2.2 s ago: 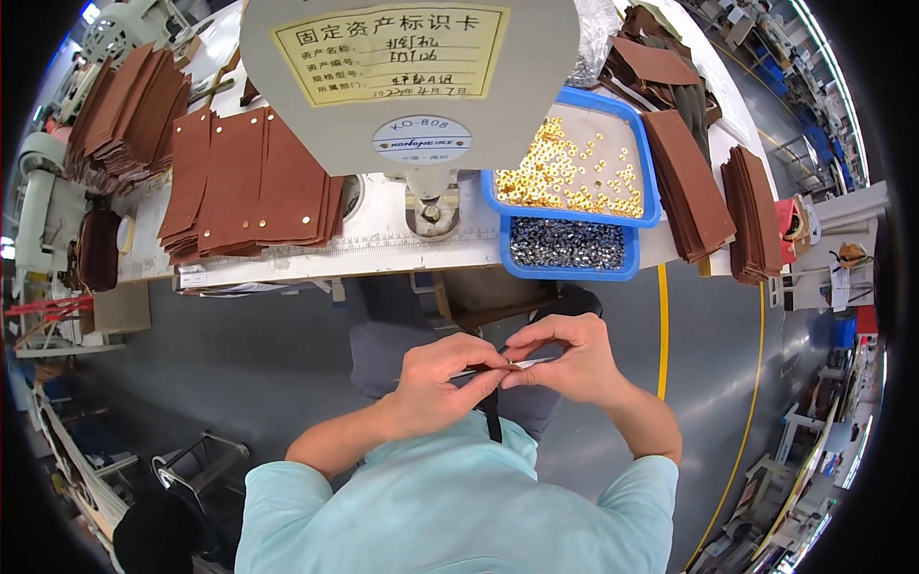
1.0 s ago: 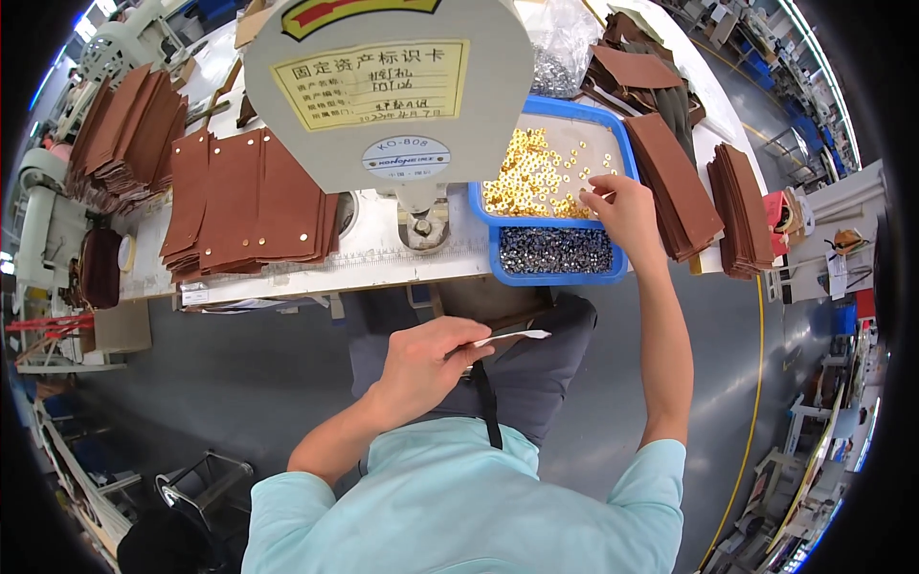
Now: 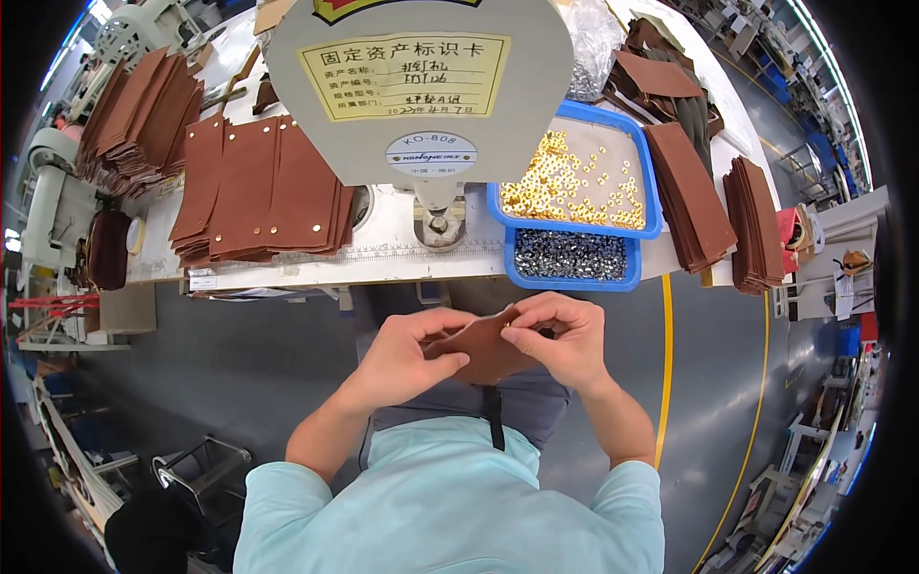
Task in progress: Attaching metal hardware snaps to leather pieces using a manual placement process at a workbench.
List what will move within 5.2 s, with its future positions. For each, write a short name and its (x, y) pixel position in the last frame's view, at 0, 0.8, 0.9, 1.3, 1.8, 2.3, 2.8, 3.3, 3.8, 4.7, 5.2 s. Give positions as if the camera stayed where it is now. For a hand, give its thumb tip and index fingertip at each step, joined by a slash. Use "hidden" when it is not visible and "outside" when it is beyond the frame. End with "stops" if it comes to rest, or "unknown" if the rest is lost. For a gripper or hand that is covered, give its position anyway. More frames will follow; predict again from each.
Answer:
brown leather piece with white backing: (482, 347) (500, 328) (501, 324) (506, 344) (495, 339) (490, 367) (491, 357) (501, 378) (506, 374) (497, 372) (502, 344)
left hand: (466, 358)/(479, 322) (486, 348)/(489, 330) (485, 349)/(493, 333) (481, 353)/(493, 342) (485, 374)/(492, 379) (490, 392)/(495, 388) (489, 389)/(492, 383) (485, 377)/(488, 371) (491, 374)/(495, 369) (493, 374)/(492, 346) (475, 351)/(477, 323)
right hand: (508, 333)/(513, 323) (532, 303)/(531, 292) (547, 279)/(547, 266) (544, 258)/(545, 252) (525, 360)/(517, 353) (511, 388)/(504, 379) (509, 378)/(502, 369) (505, 398)/(506, 367) (507, 382)/(510, 365) (514, 386)/(510, 352) (556, 360)/(540, 345)

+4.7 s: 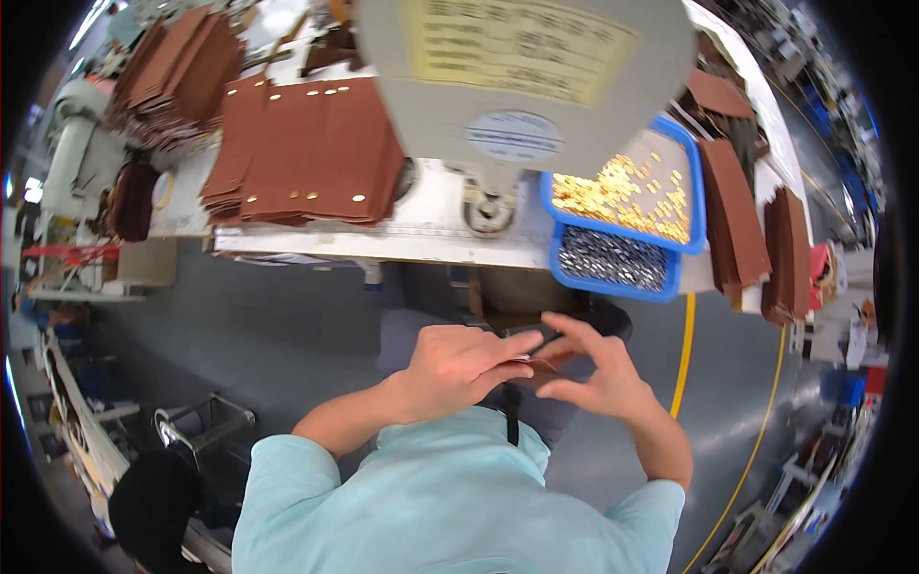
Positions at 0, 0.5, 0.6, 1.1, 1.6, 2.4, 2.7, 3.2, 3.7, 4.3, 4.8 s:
brown leather piece with white backing: (531, 369) (533, 341) (534, 343) (527, 344) (528, 354) (450, 327) (386, 267) (322, 140) (328, 143) (340, 155) (340, 155)
left hand: (525, 370)/(529, 342) (509, 344)/(517, 317) (503, 347)/(512, 329) (488, 341)/(499, 340) (496, 359)/(502, 359) (442, 326)/(453, 308) (361, 251)/(374, 237) (296, 103)/(301, 91) (350, 171)/(314, 123) (405, 264)/(400, 243) (518, 358)/(523, 344)
right hand: (543, 384)/(543, 349) (586, 363)/(573, 346) (590, 364)/(576, 346) (590, 364)/(576, 347) (588, 371)/(578, 353) (513, 361)/(513, 335) (461, 333)/(455, 314) (489, 346)/(488, 317) (673, 281)/(681, 267) (725, 233)/(754, 216) (745, 234)/(747, 220)

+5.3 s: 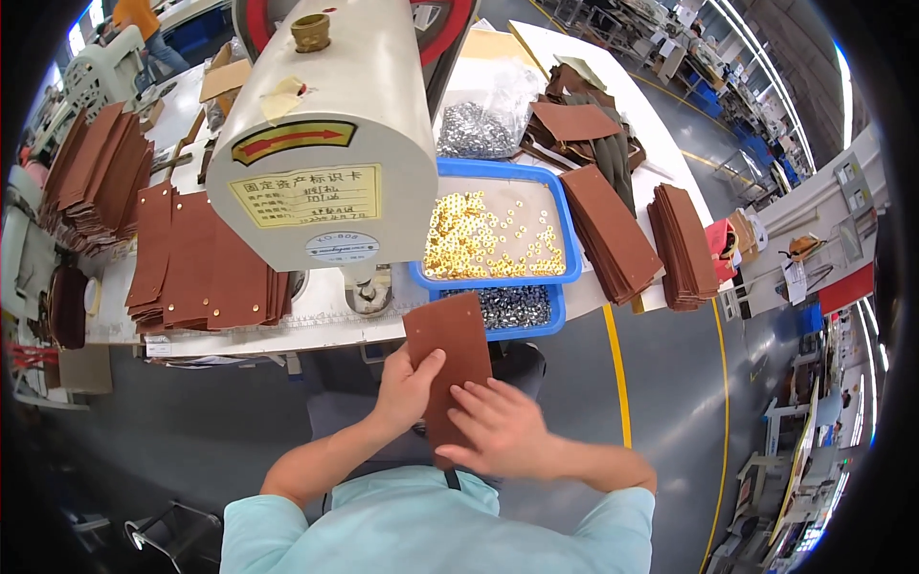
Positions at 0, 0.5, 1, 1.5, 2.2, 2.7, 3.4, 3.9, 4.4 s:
brown leather piece with white backing: (451, 373) (419, 409) (419, 404) (430, 415) (438, 413) (393, 399) (438, 425) (437, 420) (439, 413)
left hand: (444, 354)/(450, 341) (406, 360)/(419, 352) (415, 365)/(429, 357) (433, 384)/(443, 370) (436, 409)/(439, 402) (434, 429)/(439, 426) (442, 428)/(440, 421) (443, 422)/(442, 414) (440, 423)/(441, 410)
right hand: (459, 422)/(461, 398) (505, 241)/(505, 235) (459, 353)/(453, 346) (446, 380)/(445, 369) (486, 311)/(482, 302) (458, 413)/(452, 406) (458, 416)/(446, 409) (456, 425)/(446, 406) (449, 425)/(447, 402)

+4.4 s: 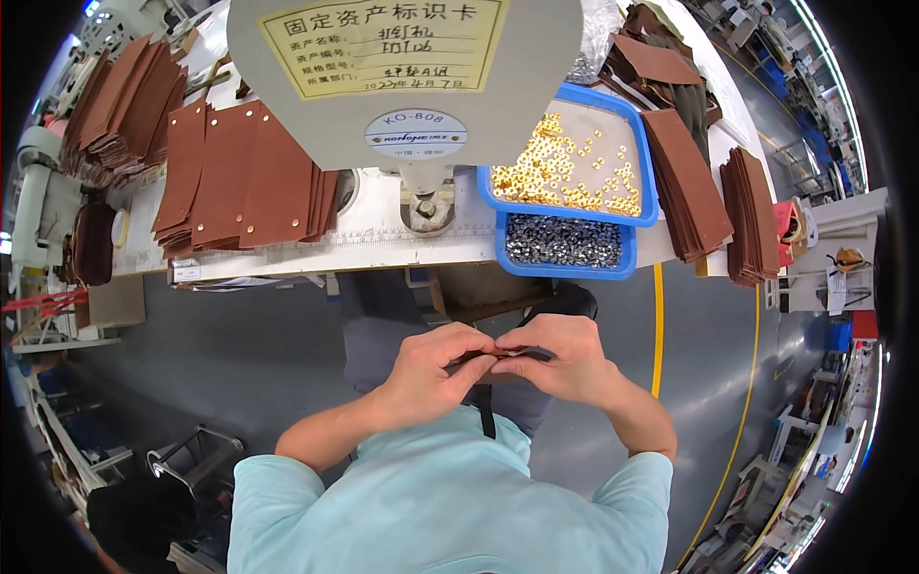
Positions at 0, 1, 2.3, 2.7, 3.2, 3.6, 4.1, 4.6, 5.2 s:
brown leather piece with white backing: (495, 354) (469, 330) (494, 333) (485, 325) (484, 330) (481, 337) (481, 336) (483, 331) (489, 359)
left hand: (490, 364)/(493, 349) (457, 326)/(466, 302) (478, 355)/(488, 336) (470, 362)/(474, 361) (477, 367)/(482, 367) (479, 367)/(484, 361) (480, 368)/(484, 361) (480, 366)/(484, 358) (484, 362)/(490, 350)
right hand: (500, 367)/(503, 341) (591, 163)/(593, 157) (557, 254)/(558, 240) (556, 241)/(556, 235) (515, 329)/(512, 323) (500, 357)/(493, 352) (505, 353)/(494, 349) (506, 359)/(496, 350) (497, 364)/(501, 353)

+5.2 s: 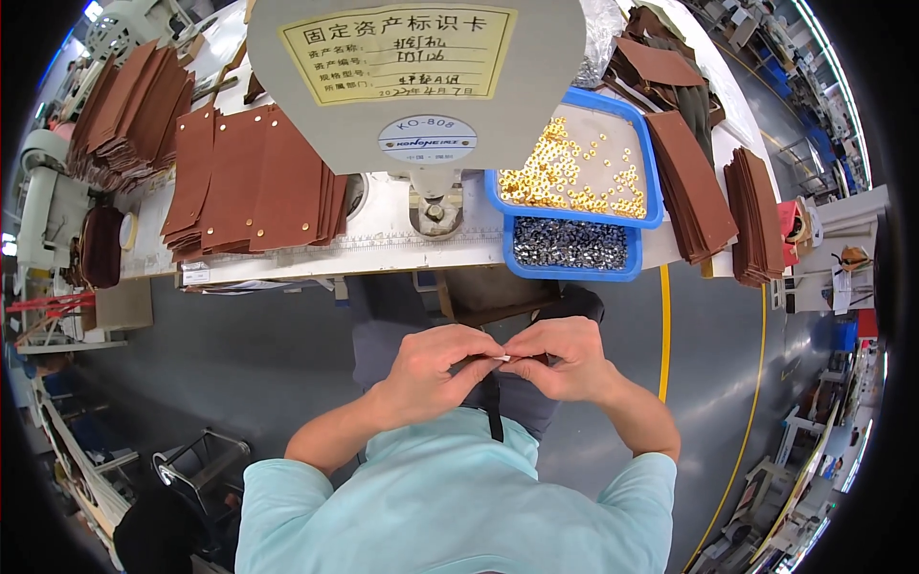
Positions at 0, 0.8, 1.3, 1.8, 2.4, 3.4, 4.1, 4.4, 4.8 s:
brown leather piece with white backing: (497, 360) (476, 366) (481, 369) (480, 376) (504, 339) (494, 355) (493, 362) (499, 345) (530, 331)
left hand: (492, 363)/(498, 351) (490, 378)/(494, 366) (501, 397)/(505, 353) (498, 398)/(499, 367) (447, 356)/(445, 341) (483, 328)/(490, 311) (496, 327)/(508, 303) (499, 335)/(505, 311) (510, 332)/(518, 314)
right hand: (505, 365)/(509, 354) (501, 381)/(498, 372) (492, 374)/(493, 366) (494, 377)/(495, 376) (566, 336)/(561, 324) (607, 186)/(606, 181) (516, 325)/(515, 316) (514, 324)/(518, 313) (557, 252)/(556, 240)

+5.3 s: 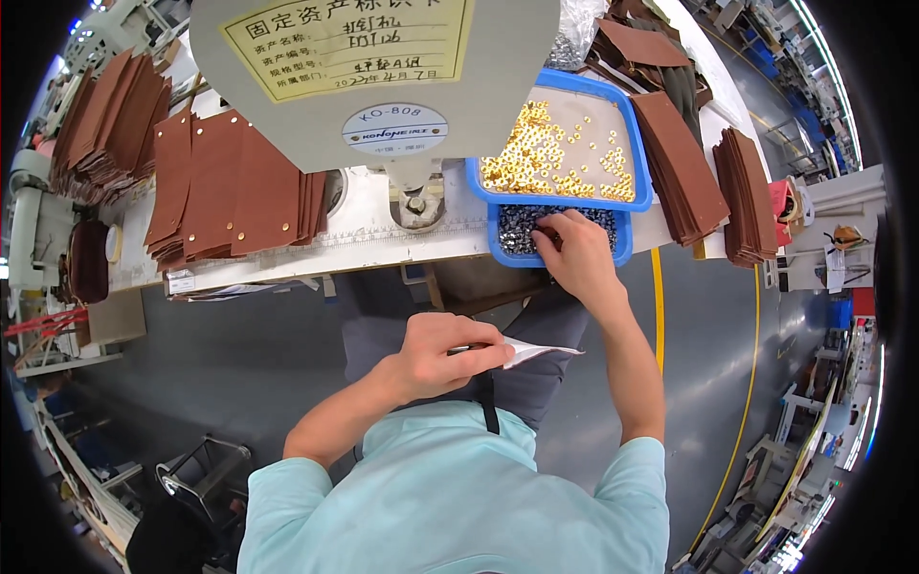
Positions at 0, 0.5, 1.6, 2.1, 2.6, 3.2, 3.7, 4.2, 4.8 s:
brown leather piece with white backing: (517, 352) (522, 346) (517, 359) (514, 352) (472, 336) (456, 402) (448, 392) stops
left hand: (492, 353)/(497, 353) (499, 344)/(507, 338) (504, 358)/(505, 346) (504, 353)/(511, 342) (514, 391)/(512, 351) (493, 420)/(493, 388) (440, 398)/(440, 384) (450, 405)/(452, 393) (449, 407)/(452, 393)
right hand: (540, 234)/(542, 227) (545, 232)/(547, 225) (527, 347)/(516, 335) (519, 361)/(515, 330) (522, 369)/(512, 366) (503, 403)/(497, 396) (465, 308)/(472, 304) (472, 306)/(479, 301) (507, 301)/(503, 296)

